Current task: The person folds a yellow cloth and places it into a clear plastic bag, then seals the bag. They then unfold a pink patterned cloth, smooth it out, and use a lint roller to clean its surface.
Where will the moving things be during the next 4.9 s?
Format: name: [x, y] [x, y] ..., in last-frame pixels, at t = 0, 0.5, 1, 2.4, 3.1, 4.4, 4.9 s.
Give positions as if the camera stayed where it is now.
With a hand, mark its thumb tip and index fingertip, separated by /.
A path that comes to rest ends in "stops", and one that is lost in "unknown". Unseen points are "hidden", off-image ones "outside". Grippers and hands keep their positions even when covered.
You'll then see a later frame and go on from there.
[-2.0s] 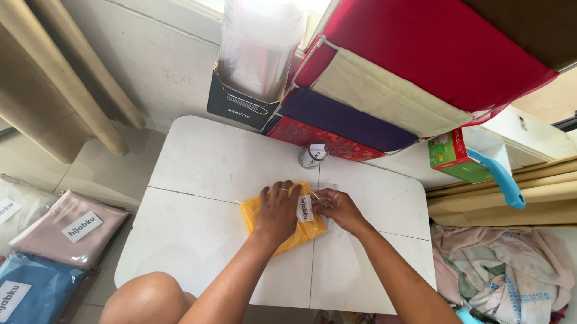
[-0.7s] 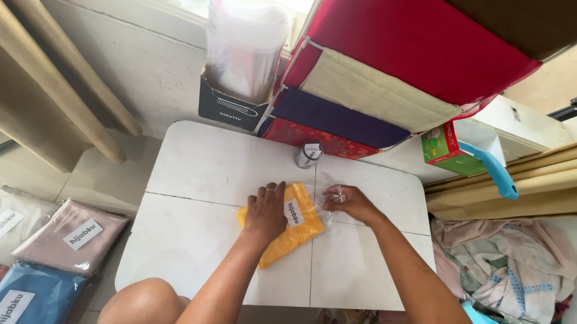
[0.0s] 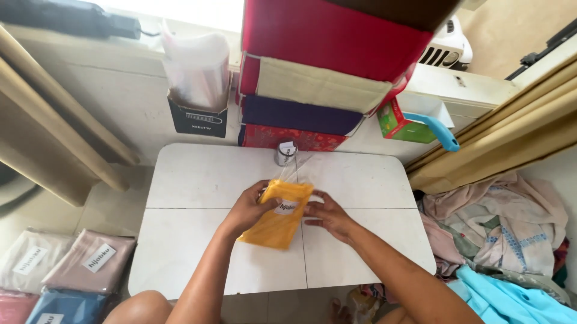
yellow cloth in clear plastic bag: [276, 214] [319, 216] [326, 223] [324, 226] [343, 222] [296, 239] [297, 238]
left hand: [276, 204]/[276, 184] [306, 204]/[307, 189] [299, 203]/[306, 197] [303, 209]/[306, 206] [324, 217]/[314, 198] [282, 207]/[273, 209] [299, 232]/[295, 207]
right hand: [304, 209]/[311, 192] [348, 204]/[345, 193] [359, 210]/[348, 199] [355, 202]/[351, 196] [368, 212]/[367, 201] [314, 209]/[317, 205] [304, 223]/[308, 201]

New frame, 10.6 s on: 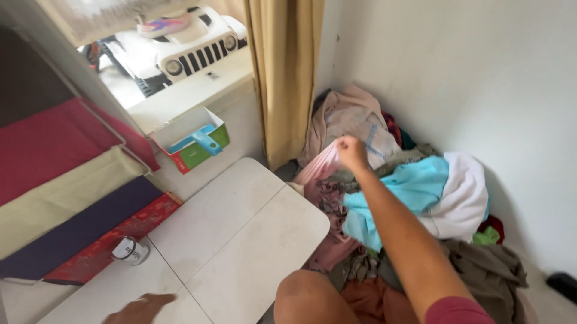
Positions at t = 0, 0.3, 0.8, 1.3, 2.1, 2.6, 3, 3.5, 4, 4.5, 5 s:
pink patterned cloth: [320, 173] [333, 148] [211, 309] [169, 310] [97, 314] outside outside outside outside outside outside
left hand: outside/[181, 298] outside/[175, 314] [148, 312]/[131, 276] outside/[46, 299] outside outside outside outside outside outside outside
right hand: [340, 144]/[339, 142] [397, 68]/[389, 61] outside [92, 299]/[97, 292] [149, 293]/[155, 291] [120, 279]/[149, 263] [173, 292]/[169, 292] [145, 252]/[136, 259] [126, 319]/[124, 308] [136, 239]/[141, 247] outside

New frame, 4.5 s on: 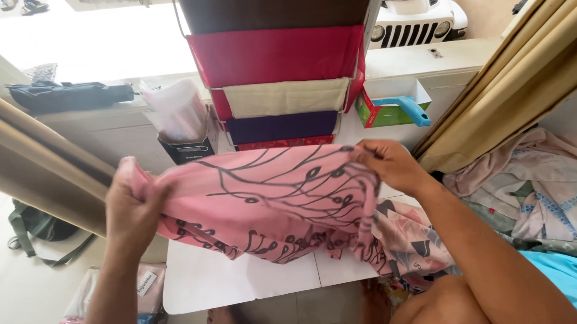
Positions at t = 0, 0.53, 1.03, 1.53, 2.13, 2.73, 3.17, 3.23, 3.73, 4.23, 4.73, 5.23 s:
pink patterned cloth: [293, 205] [297, 266] [307, 263] [314, 250] [315, 247] [324, 236] [304, 253] [304, 252] [313, 250] [312, 252] [324, 234] [350, 220]
left hand: [172, 187]/[158, 184] [213, 186]/[224, 185] [296, 201]/[301, 216] [308, 200]/[308, 193] [309, 204]/[308, 209] [276, 204]/[275, 209] [266, 179]/[269, 185] [275, 185]/[277, 189] [305, 192]/[310, 191] [286, 189]/[291, 185] [246, 189]/[253, 178] [180, 250]/[198, 219]
right hand: [354, 157]/[351, 165] [324, 233]/[316, 236] [299, 222]/[290, 204] [318, 202]/[326, 195] [328, 204]/[326, 194] [361, 153]/[356, 154] [371, 292]/[363, 294] [341, 264]/[332, 265] [309, 196]/[306, 182] [314, 192]/[319, 193] [376, 158]/[376, 160] [456, 121]/[462, 117]

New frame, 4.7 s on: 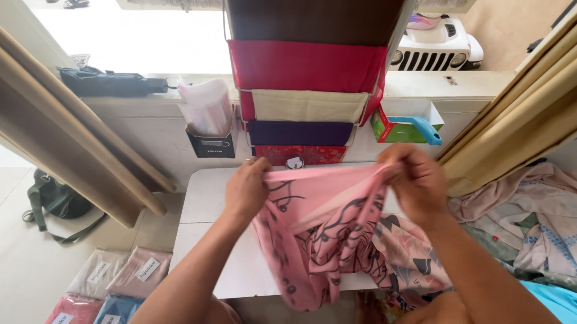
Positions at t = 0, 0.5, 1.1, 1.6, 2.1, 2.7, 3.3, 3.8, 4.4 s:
pink patterned cloth: [332, 232] [357, 223] [321, 255] [303, 231] [290, 227] [278, 231] [267, 228] [269, 221] [278, 219]
left hand: [260, 184]/[268, 174] [191, 235]/[211, 208] [321, 215]/[318, 209] [265, 174]/[275, 172] [211, 153]/[220, 150] [200, 183]/[203, 184] [167, 172]/[165, 166] [165, 165]/[162, 161] [176, 160]/[181, 158]
right hand: [390, 163]/[390, 166] [466, 140]/[471, 137] [315, 202]/[321, 184] [323, 209]/[322, 206] [321, 207]/[315, 201] [297, 242]/[292, 241] [302, 214]/[297, 212] [321, 198]/[315, 193] [333, 200]/[327, 197]

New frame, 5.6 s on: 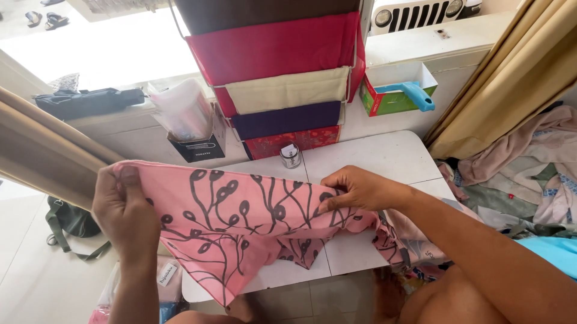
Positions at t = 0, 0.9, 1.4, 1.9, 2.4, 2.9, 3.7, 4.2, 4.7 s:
pink patterned cloth: [270, 218] [271, 225] [278, 215] [308, 235] [311, 226] [312, 231] [306, 223] [299, 219] [289, 222]
left hand: [125, 169]/[139, 174] [35, 198]/[54, 191] [178, 180]/[199, 167] [308, 213]/[292, 197] [292, 188]/[271, 178] [306, 196]/[281, 186] [235, 174]/[204, 178] [219, 171]/[186, 180] [172, 160]/[135, 179]
right hand: [321, 210]/[323, 205] [344, 191]/[339, 187] [318, 186]/[314, 196] [326, 203]/[315, 199] [335, 191]/[328, 181] [320, 198]/[314, 192] [346, 182]/[339, 180] [337, 180]/[340, 185] [362, 210]/[367, 207]

